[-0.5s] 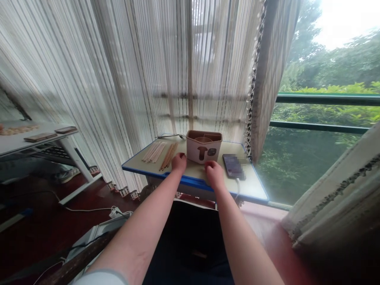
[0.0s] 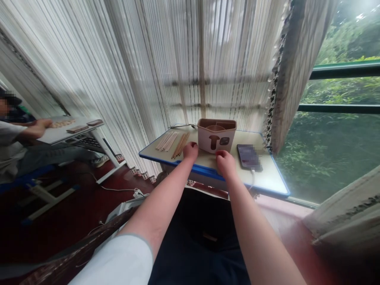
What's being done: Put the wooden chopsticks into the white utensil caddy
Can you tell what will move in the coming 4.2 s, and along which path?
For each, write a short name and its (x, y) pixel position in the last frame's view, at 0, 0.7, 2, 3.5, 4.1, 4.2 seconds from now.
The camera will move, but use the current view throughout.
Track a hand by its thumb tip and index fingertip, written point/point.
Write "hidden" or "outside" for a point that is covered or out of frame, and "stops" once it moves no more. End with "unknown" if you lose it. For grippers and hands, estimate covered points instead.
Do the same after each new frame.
brown wooden chopstick: hidden hidden (184, 137) (177, 112) (210, 77) (217, 81)
left hand: (196, 145)/(198, 144) (174, 133)/(178, 129) (176, 136)/(178, 134) (179, 112)/(181, 110) (211, 84)/(212, 82) (218, 85)/(220, 83)
right hand: (219, 157)/(216, 153) (186, 142)/(183, 139) (189, 145)/(190, 147) (183, 127)/(182, 129) (210, 105)/(209, 107) (218, 104)/(216, 106)

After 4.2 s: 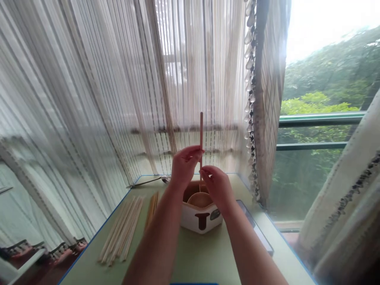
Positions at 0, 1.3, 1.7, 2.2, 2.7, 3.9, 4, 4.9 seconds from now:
brown wooden chopstick: (201, 150) (204, 148) (201, 158) (202, 167) (199, 169) (197, 174) stops
left hand: (202, 152)/(202, 147) (206, 153)/(205, 149) (203, 161)/(202, 158) (204, 175)/(202, 171) (201, 183)/(201, 180) (169, 178)/(161, 163) (154, 188)/(147, 174) (149, 225)/(151, 218)
right hand: (203, 171)/(200, 171) (208, 179)/(205, 178) (210, 180)/(206, 177) (214, 177)/(214, 172) (215, 176)/(214, 173) (213, 189)/(208, 179) (196, 204)/(191, 194) (160, 240)/(168, 241)

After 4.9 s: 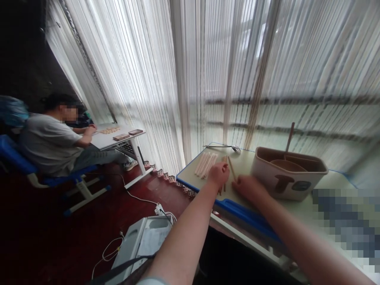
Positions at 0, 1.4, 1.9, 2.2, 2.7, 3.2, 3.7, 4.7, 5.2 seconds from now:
brown wooden chopstick: (290, 139) (290, 139) (290, 139) (290, 139) (290, 139) (290, 139) (290, 139) (294, 142) (299, 137)
brown wooden chopstick: (232, 169) (228, 161) (324, 101) (368, 106) (322, 119) (307, 124) (301, 130) (298, 141) (303, 137)
left hand: (228, 168)/(229, 165) (229, 159)/(231, 164) (324, 112)/(321, 115) (345, 122)/(349, 121) (316, 128)/(319, 125) (311, 121)/(310, 116) (306, 126)/(301, 125) (302, 129)/(296, 131) (308, 124)/(303, 128)
right hand: (233, 182)/(238, 186) (236, 176)/(234, 178) (313, 136)/(307, 137) (321, 144)/(313, 142) (307, 146)/(301, 144) (300, 150)/(296, 149) (301, 153)/(296, 151) stops

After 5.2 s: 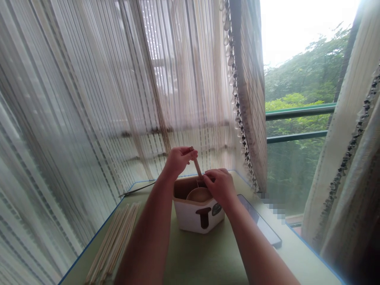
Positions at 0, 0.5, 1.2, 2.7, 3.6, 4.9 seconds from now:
brown wooden chopstick: hidden hidden hidden (150, 228) (140, 219) (142, 212)
left hand: (198, 151)/(198, 154) (198, 151)/(197, 155) (191, 163)/(188, 154) (135, 216)/(137, 210) (138, 214)/(140, 211) (142, 216)/(144, 209)
right hand: (206, 176)/(204, 176) (204, 178)/(200, 178) (199, 177)/(196, 177) (156, 247)/(154, 239) (154, 248)/(154, 243) (152, 239)/(157, 249)

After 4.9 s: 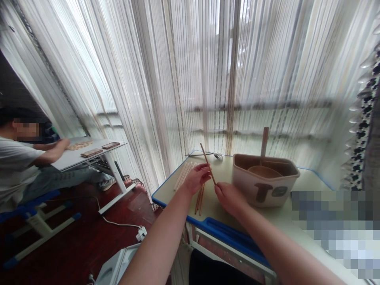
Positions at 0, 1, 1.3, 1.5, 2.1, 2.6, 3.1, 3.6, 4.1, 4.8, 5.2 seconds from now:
brown wooden chopstick: (209, 166) (208, 165) (213, 171) (221, 166) (268, 114) (279, 111) (286, 116) (281, 126) (271, 129) (270, 144) (271, 145)
left hand: (209, 168)/(209, 165) (212, 169)/(213, 165) (214, 167)/(215, 166) (222, 160)/(221, 159) (277, 118)/(276, 115) (285, 119)/(286, 116) (285, 124)/(288, 121) (281, 132)/(283, 130) (278, 129)/(278, 124) (277, 128)/(273, 124) (278, 131)/(272, 131)
right hand: (215, 185)/(216, 194) (215, 185)/(218, 191) (217, 182)/(217, 186) (224, 177)/(222, 180) (279, 140)/(272, 139) (279, 149)/(274, 147) (281, 150)/(278, 145) (278, 149)/(273, 149) (273, 154)/(270, 154) stops

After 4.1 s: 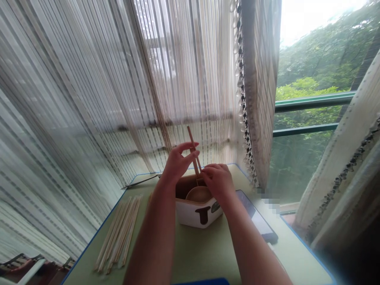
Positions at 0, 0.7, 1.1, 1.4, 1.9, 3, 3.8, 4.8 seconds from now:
brown wooden chopstick: (195, 150) (198, 165) (198, 166) (198, 164) stops
left hand: (199, 152)/(199, 145) (198, 150)/(196, 144) (199, 153)/(196, 151) (200, 154)/(198, 152) (201, 154)/(198, 153) (200, 157)/(198, 153) (194, 157)/(186, 146) (195, 160)/(194, 156)

